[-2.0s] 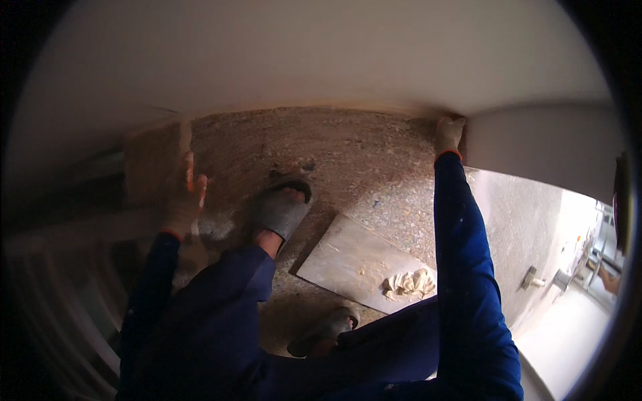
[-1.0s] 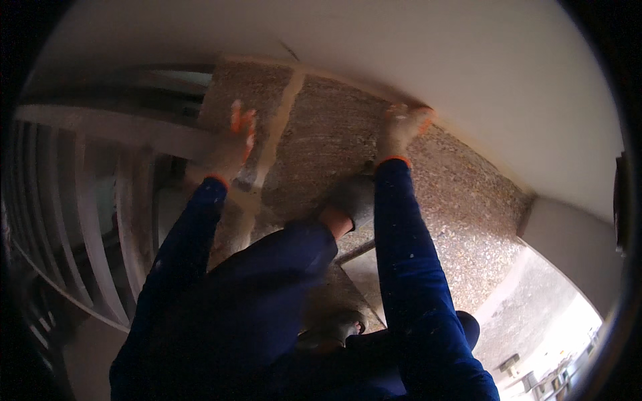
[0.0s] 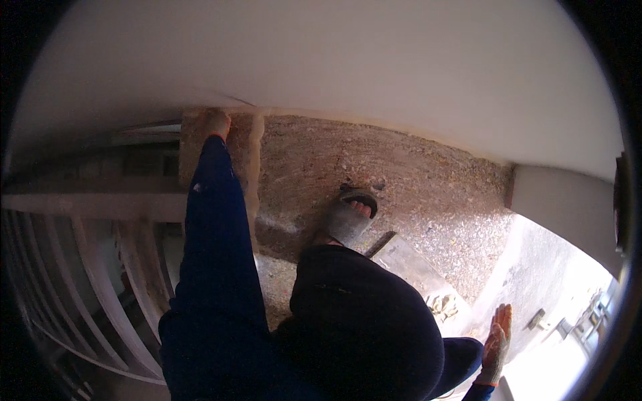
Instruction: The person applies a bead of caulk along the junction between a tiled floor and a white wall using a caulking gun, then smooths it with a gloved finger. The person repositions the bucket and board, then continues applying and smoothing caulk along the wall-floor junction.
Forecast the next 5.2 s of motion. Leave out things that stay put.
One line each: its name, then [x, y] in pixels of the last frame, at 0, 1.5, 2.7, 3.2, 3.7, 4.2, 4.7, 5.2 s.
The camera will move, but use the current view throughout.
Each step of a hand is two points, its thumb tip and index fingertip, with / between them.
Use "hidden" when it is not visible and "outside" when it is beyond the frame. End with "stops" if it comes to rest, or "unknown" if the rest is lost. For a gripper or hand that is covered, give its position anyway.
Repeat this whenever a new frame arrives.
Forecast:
left hand: [224, 115]/[215, 111] [441, 172]/[442, 145] [430, 170]/[445, 148] [433, 171]/[448, 147] [435, 170]/[447, 145] [418, 164]/[428, 138] [410, 163]/[422, 140] [312, 127]/[326, 92]
right hand: [498, 325]/[510, 304] [455, 342]/[473, 314] [456, 337]/[468, 311] [451, 328]/[463, 301] [450, 326]/[461, 301] [451, 333]/[463, 307] [450, 331]/[459, 306] [514, 345]/[522, 335]

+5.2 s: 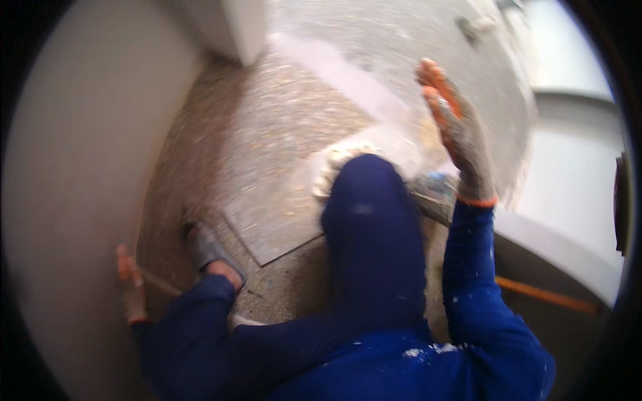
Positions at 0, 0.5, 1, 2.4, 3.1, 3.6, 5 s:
metal paint can with handle: [433, 194] [441, 195] [447, 196] [458, 200] [458, 200] [450, 197] [441, 180]
left hand: [132, 262]/[116, 244] [418, 82]/[398, 79] [424, 194]/[427, 188] [450, 192]/[457, 195] [442, 188]/[436, 191] [441, 52]/[427, 77] [473, 160]/[481, 145]
right hand: [426, 97]/[423, 74] [440, 196]/[441, 203] [438, 199]/[437, 200] [458, 207]/[459, 190] [438, 204]/[440, 197] [433, 204]/[434, 202] [395, 249]/[400, 243]

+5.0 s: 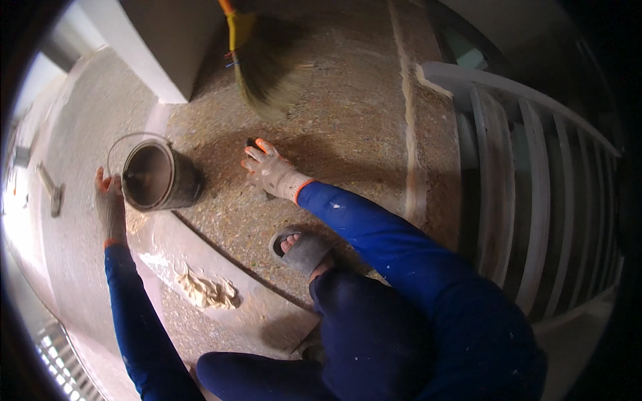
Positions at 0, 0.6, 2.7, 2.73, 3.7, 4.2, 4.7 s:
metal paint can with handle: [159, 176] [167, 180] [183, 366] stops
long flat board with putty: [196, 281] [196, 281] [196, 281] [196, 281] [234, 231] [245, 217] [253, 207]
putty knife: [257, 160] [326, 158] [292, 176] [291, 174] [304, 176] [322, 170] [277, 152]
left hand: [117, 174]/[104, 168] [130, 175]/[136, 178] [141, 337]/[137, 330] [143, 310]/[140, 303] [176, 205]/[179, 209] [204, 285]/[197, 287] [254, 352]/[256, 342]
right hand: [254, 178]/[247, 171] [332, 141]/[320, 147] [289, 188]/[287, 166] [289, 187]/[288, 164] [298, 190]/[300, 174] [311, 180]/[314, 169] [280, 165]/[275, 146]

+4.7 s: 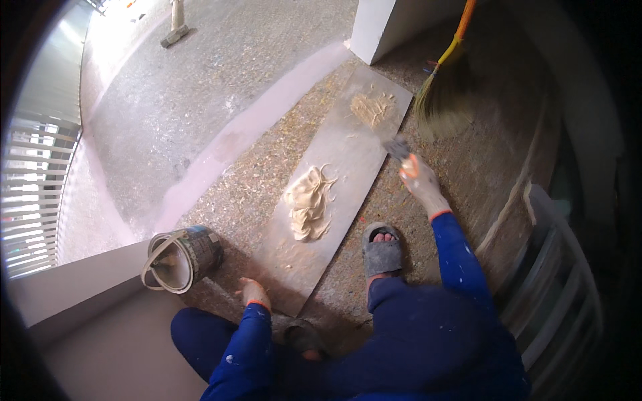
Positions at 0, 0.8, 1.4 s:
putty knife: [405, 160] [362, 98] [504, 7]
straw broom with orange handle: [449, 52] [449, 52] [461, 62]
left hand: [235, 292]/[242, 287] [234, 266]/[243, 275] [230, 261]/[234, 266]
right hand: [402, 171]/[409, 155] [364, 101]/[366, 94] outside

